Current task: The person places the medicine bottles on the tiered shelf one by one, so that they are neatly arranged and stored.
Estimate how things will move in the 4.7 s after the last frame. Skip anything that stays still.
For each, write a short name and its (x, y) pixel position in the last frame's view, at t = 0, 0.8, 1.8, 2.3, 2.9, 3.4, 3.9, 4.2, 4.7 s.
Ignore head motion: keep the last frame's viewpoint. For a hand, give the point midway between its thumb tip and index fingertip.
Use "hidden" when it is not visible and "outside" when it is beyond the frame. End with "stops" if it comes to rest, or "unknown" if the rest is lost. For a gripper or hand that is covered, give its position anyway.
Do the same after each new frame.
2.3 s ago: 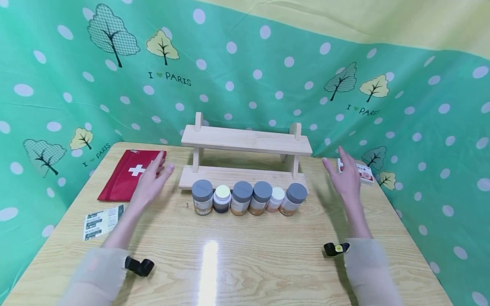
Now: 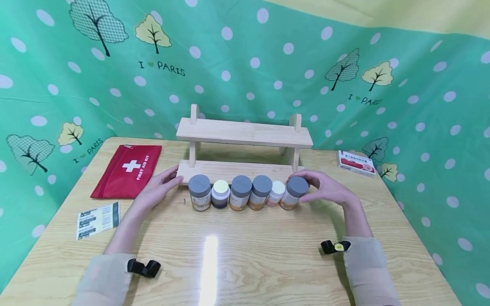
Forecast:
gray-capped bottle with orange label: (293, 193) (300, 191) (304, 158) (290, 131) (261, 113) (234, 105) (223, 107) (219, 109) (216, 111)
right hand: (293, 190) (299, 187) (304, 152) (291, 121) (260, 99) (230, 91) (218, 93) (213, 96) (211, 99)

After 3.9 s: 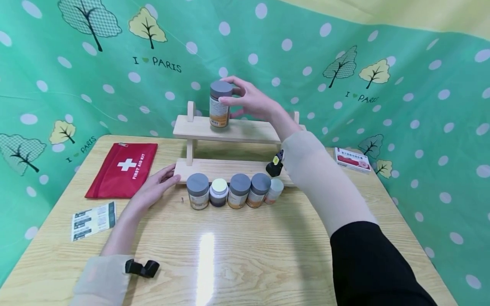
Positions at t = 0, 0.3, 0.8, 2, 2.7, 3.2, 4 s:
right hand: (216, 90) (211, 93) (208, 96) (250, 118) (272, 151) (274, 175) (270, 186)

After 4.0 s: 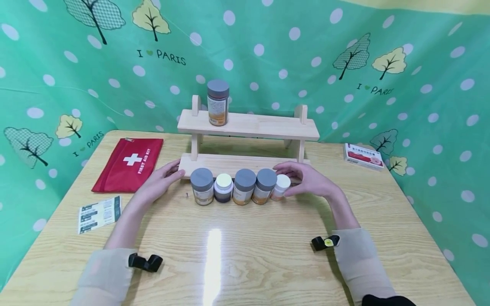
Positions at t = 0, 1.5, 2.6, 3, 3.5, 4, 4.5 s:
small white bottle: (281, 187) (287, 181) (284, 149) (277, 128) (265, 111) (254, 108) (251, 110)
right hand: (277, 182) (284, 176) (281, 139) (273, 116) (261, 99) (249, 96) (246, 99)

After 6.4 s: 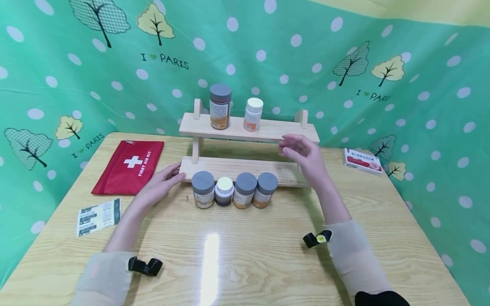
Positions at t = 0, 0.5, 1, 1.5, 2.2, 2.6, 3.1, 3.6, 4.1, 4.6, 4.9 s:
gray-capped bottle with orange label: (265, 190) (265, 190) (265, 190) (265, 190) (266, 191) (269, 190) (279, 183) (290, 158) (297, 132) (294, 116) (291, 115)
right hand: (281, 143) (277, 159) (270, 173) (260, 185) (262, 189) (264, 186) (276, 178) (289, 152) (297, 121) (293, 104) (289, 101)

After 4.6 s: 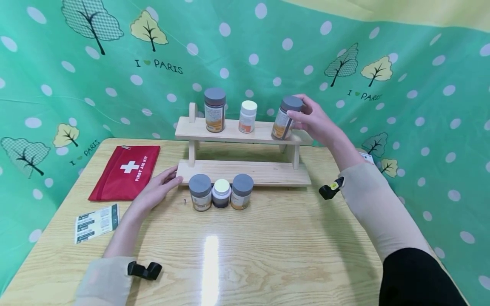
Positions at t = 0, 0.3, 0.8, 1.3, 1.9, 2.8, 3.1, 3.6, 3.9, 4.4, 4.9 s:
right hand: (286, 105) (282, 103) (282, 103) (281, 104) (297, 103) (280, 144) (269, 150) (249, 166) (242, 177) (237, 187) (236, 189)

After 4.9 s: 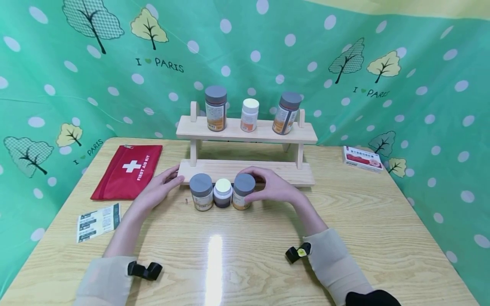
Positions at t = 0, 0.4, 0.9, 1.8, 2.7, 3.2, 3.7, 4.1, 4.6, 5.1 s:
gray-capped bottle with orange label: (243, 191) (244, 193) (253, 186) (274, 169) (281, 160) stops
right hand: (237, 189) (238, 190) (249, 180) (272, 162) (280, 150) (279, 149) (289, 142) (279, 141) (217, 173) (211, 194)

